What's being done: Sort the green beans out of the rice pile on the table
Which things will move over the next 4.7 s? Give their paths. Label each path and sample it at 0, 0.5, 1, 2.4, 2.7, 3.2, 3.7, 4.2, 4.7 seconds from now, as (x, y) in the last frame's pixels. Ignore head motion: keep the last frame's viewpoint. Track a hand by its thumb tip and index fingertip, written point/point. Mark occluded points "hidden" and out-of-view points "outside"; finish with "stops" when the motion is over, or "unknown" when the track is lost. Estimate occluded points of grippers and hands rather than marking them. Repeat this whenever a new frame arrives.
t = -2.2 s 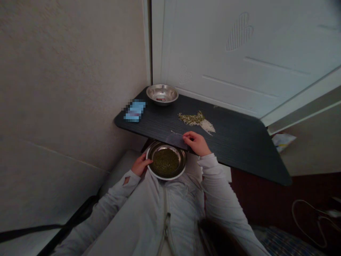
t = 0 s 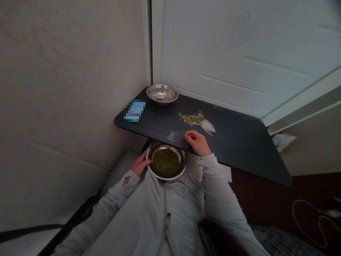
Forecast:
clear plastic scraper: (177, 138) (177, 138) (178, 138) (176, 140) (175, 140) (173, 132) (198, 135) (209, 131) (196, 118)
right hand: (186, 137)/(184, 136) (186, 137)/(184, 136) (186, 137)/(184, 136) (184, 139)/(183, 138) (184, 141)/(183, 138) (179, 133)/(180, 135) (203, 137)/(204, 141) (215, 133)/(217, 135) (202, 120)/(202, 120)

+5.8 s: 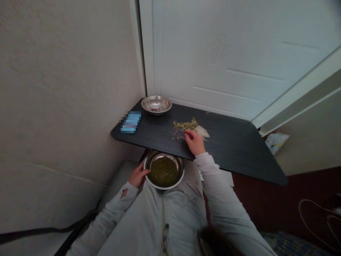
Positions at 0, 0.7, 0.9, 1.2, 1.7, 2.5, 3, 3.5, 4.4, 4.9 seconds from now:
clear plastic scraper: (180, 133) (176, 137) (173, 138) (171, 142) (169, 147) (166, 139) (163, 143) (182, 135) (177, 137) (174, 139)
right hand: (186, 136)/(184, 133) (182, 139)/(180, 136) (180, 141)/(178, 138) (179, 143)/(176, 141) (177, 147)/(176, 147) (174, 140)/(172, 141) (172, 142)/(170, 141) (189, 135)/(188, 135) (184, 139)/(183, 138) (182, 140)/(181, 140)

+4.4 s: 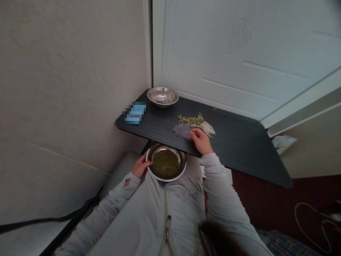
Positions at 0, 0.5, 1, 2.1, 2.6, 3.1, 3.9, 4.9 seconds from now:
clear plastic scraper: (183, 131) (180, 132) (177, 135) (189, 129) (182, 134) (181, 134) (176, 142) (180, 135)
right hand: (191, 133)/(189, 133) (188, 134)/(186, 134) (186, 136)/(184, 135) (198, 131)/(197, 130) (191, 135)/(190, 134) (190, 135)/(189, 134) (184, 142)/(183, 143) (189, 136)/(188, 137)

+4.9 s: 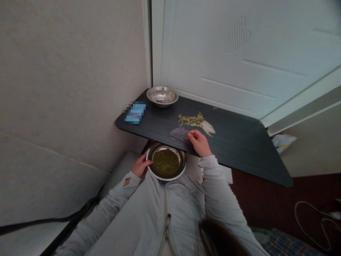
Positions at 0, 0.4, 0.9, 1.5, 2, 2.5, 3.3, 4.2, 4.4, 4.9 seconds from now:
clear plastic scraper: (180, 134) (180, 135) (179, 135) (179, 136) (180, 134) (178, 136) (175, 141) stops
right hand: (189, 135)/(188, 136) (188, 136)/(188, 137) (188, 136)/(187, 138) (188, 137)/(187, 138) (189, 135)/(188, 135) (187, 137)/(186, 137) (184, 141)/(183, 142) stops

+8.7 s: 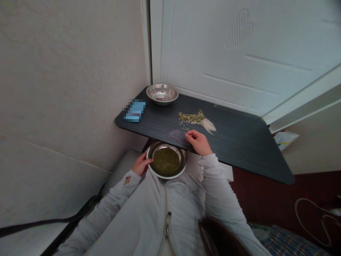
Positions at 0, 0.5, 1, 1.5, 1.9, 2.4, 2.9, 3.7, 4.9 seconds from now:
clear plastic scraper: (178, 137) (177, 137) (188, 128) (188, 129) (185, 130) (180, 134) (174, 136) (197, 141) (188, 118)
right hand: (187, 136)/(186, 137) (186, 138)/(185, 139) (196, 130)/(195, 130) (197, 129)/(195, 130) (195, 130)/(192, 131) (190, 134)/(188, 135) (184, 139)/(182, 140) (204, 145)/(204, 148) (196, 118)/(195, 116)

